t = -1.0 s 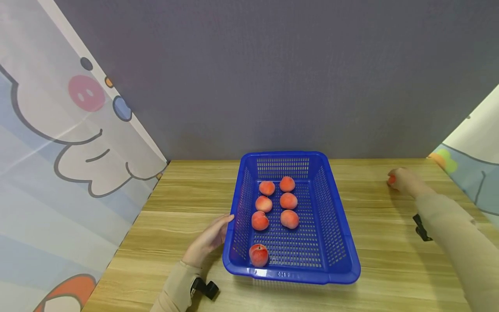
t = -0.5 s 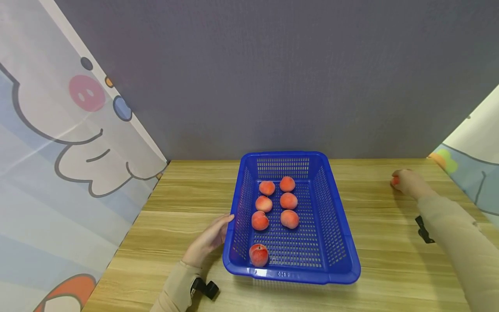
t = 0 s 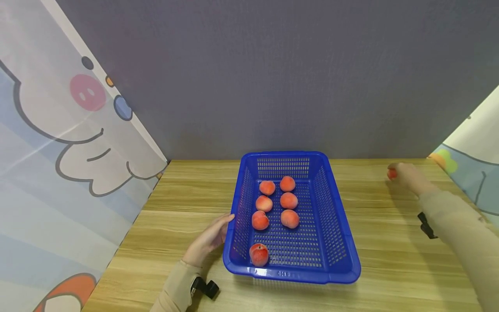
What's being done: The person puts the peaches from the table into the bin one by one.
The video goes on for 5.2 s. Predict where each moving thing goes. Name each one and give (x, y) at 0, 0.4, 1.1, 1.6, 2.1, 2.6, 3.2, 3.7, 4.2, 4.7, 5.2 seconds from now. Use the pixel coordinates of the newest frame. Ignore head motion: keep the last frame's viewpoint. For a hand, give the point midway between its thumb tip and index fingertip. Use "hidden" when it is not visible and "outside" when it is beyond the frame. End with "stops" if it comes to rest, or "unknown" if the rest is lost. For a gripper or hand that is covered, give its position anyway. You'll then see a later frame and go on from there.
red-orange peach: (394, 173) (389, 168) (382, 153) (362, 145) (345, 145) (326, 152) (303, 167) (282, 193) (277, 212) (285, 230) (289, 242)
right hand: (395, 175) (394, 169) (385, 155) (364, 148) (346, 149) (326, 157) (302, 174) (281, 204) (279, 225) (285, 242) (287, 254)

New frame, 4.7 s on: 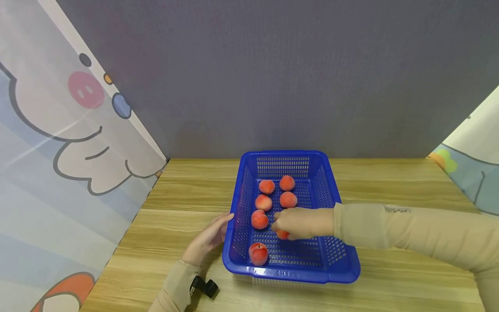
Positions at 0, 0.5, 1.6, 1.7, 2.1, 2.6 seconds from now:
red-orange peach: (285, 230) (288, 241) (296, 252) (297, 251) (292, 251) hidden
right hand: (284, 242) (287, 253) (299, 263) (297, 262) (293, 260) unknown

